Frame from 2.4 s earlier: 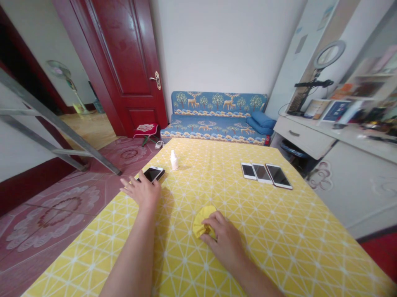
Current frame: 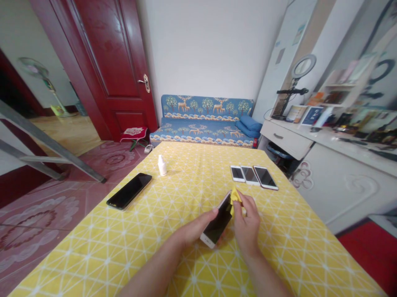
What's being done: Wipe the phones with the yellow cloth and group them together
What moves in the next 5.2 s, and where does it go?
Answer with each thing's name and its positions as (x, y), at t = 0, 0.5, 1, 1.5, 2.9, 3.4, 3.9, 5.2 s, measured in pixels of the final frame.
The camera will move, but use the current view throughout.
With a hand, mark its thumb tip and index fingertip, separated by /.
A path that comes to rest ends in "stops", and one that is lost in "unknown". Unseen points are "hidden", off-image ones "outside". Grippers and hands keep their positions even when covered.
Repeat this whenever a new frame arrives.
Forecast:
yellow cloth: (236, 200) (199, 220) (213, 217) (225, 211) (201, 220) (233, 199) (189, 248) (200, 252)
white phone with pink back: (218, 220) (208, 201) (200, 194) (211, 210) (195, 200) (216, 221) (191, 192) (272, 204)
left hand: (216, 206)/(225, 230) (196, 193)/(210, 214) (192, 192)/(202, 194) (212, 202)/(214, 194) (193, 195)/(206, 197) (213, 201)/(231, 228) (192, 190)/(191, 188) (213, 209)/(212, 199)
right hand: (238, 202)/(235, 190) (204, 227)/(198, 227) (215, 217)/(213, 219) (228, 212)/(228, 205) (205, 227)/(199, 222) (236, 202)/(233, 191) (200, 242)/(194, 245) (266, 210)/(262, 200)

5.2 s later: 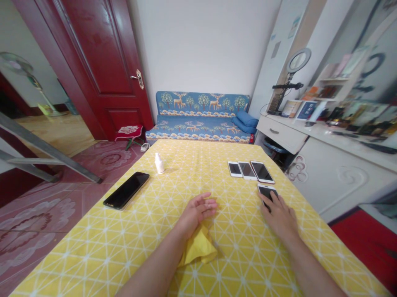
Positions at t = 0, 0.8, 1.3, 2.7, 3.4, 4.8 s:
yellow cloth: (200, 247) (183, 254) (184, 254) (224, 220) (228, 195) (217, 194)
black phone: (127, 190) (126, 190) (151, 185) (199, 197) (202, 195) (211, 216)
left hand: (212, 205)/(211, 195) (146, 183)/(136, 172) (154, 191)/(142, 183) (201, 197)/(201, 195) (192, 189)/(209, 192) (209, 198)/(221, 206)
right hand: (263, 204)/(260, 194) (188, 296)/(175, 258) (189, 280)/(178, 256) (226, 213)/(225, 202) (235, 196)/(232, 187) (216, 200)/(218, 182)

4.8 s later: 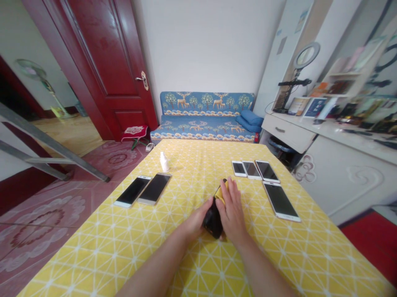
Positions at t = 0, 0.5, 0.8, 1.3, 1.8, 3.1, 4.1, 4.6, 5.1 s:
yellow cloth: (221, 193) (212, 202) (199, 214) (207, 207) (224, 194) (198, 210) (204, 208) (199, 221) (206, 254)
black phone: (215, 214) (215, 212) (208, 196) (199, 194) (213, 229) (206, 200) (185, 197) (182, 191) (192, 193)
left hand: (212, 196)/(225, 205) (209, 197)/(221, 197) (197, 197)/(207, 192) (194, 188)/(204, 189) (216, 212)/(221, 216) (199, 188)/(211, 190) (177, 188)/(191, 182) (191, 188)/(175, 175) (187, 187)/(178, 179)
right hand: (219, 199)/(222, 181) (211, 208)/(205, 193) (199, 221)/(196, 198) (208, 213)/(202, 197) (224, 199)/(219, 192) (201, 216)/(197, 195) (203, 211)/(200, 196) (197, 214)/(195, 218) (205, 212)/(211, 231)

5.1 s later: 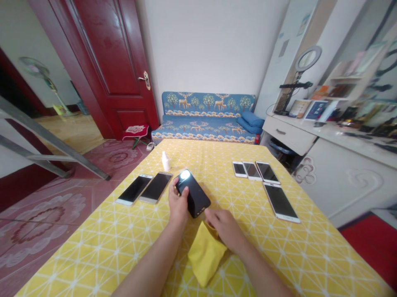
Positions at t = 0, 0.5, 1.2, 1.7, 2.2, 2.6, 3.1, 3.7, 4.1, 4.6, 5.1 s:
black phone: (193, 193) (209, 199) (245, 192) (250, 196) (260, 195) (262, 197) (259, 194) (264, 197) stops
small white spray bottle: (166, 162) (166, 162) (166, 162) (166, 162) (166, 162) (166, 162) (166, 162) (166, 162) (166, 162) (164, 158) (207, 192)
left hand: (189, 186)/(179, 178) (209, 197)/(202, 183) (218, 202)/(217, 196) (217, 203)/(217, 199) (218, 204)/(218, 200) (217, 204)/(218, 200) (218, 204)/(218, 199) (171, 169)/(157, 158) (170, 157)/(143, 148) (171, 160)/(164, 155) (215, 202)/(208, 186)
right hand: (206, 211)/(212, 230) (208, 213)/(215, 189) (244, 199)/(246, 191) (247, 203)/(254, 196) (255, 200)/(264, 195) (281, 199)/(293, 200) (253, 197)/(258, 189) (209, 206)/(204, 208) (208, 207)/(204, 211) (208, 206)/(204, 210) (208, 209)/(212, 194)

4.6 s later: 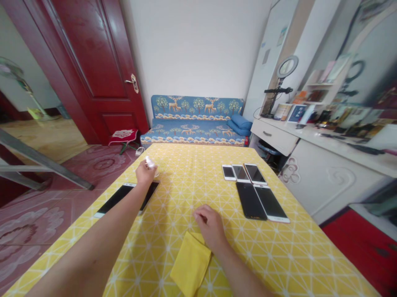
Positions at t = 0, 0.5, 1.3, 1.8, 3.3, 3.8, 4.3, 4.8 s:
yellow cloth: (190, 263) (190, 263) (197, 269) (180, 204) (175, 205) (179, 205) (185, 208) (184, 207)
small white spray bottle: (150, 164) (193, 199) (210, 205) (210, 209) (207, 212) (204, 214) (205, 212) (202, 216)
left hand: (158, 166)/(151, 161) (202, 209)/(196, 192) (192, 269)/(196, 256) (182, 201)/(180, 196) (176, 202)/(175, 201) (178, 205)/(184, 195) (180, 204)/(188, 202) (175, 200)/(186, 197)
right hand: (197, 213)/(192, 218) (196, 217)/(200, 201) (205, 209)/(218, 193) (202, 211)/(220, 190) (203, 214)/(207, 196) (202, 215)/(199, 199) (203, 213)/(200, 200) (198, 217)/(197, 201)

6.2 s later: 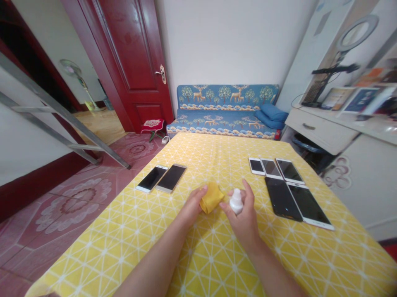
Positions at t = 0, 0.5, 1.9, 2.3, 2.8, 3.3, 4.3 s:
yellow cloth: (212, 197) (207, 194) (207, 194) (208, 197) (211, 200) (241, 196) (210, 206)
gold phone: (171, 177) (171, 177) (171, 177) (176, 174) (192, 189) (212, 191) (215, 196)
small white spray bottle: (236, 201) (232, 203) (174, 151) stops
left hand: (206, 186)/(210, 182) (238, 220)/(238, 198) (177, 156)/(172, 151) (183, 180)/(173, 170) (199, 194)/(189, 181) (199, 180)/(214, 181) (202, 187)/(221, 196)
right hand: (225, 202)/(242, 182) (221, 208)/(236, 184) (224, 199)/(233, 183) (210, 215)/(204, 199) (220, 203)/(217, 206) (245, 191)/(247, 188) (210, 212)/(205, 207)

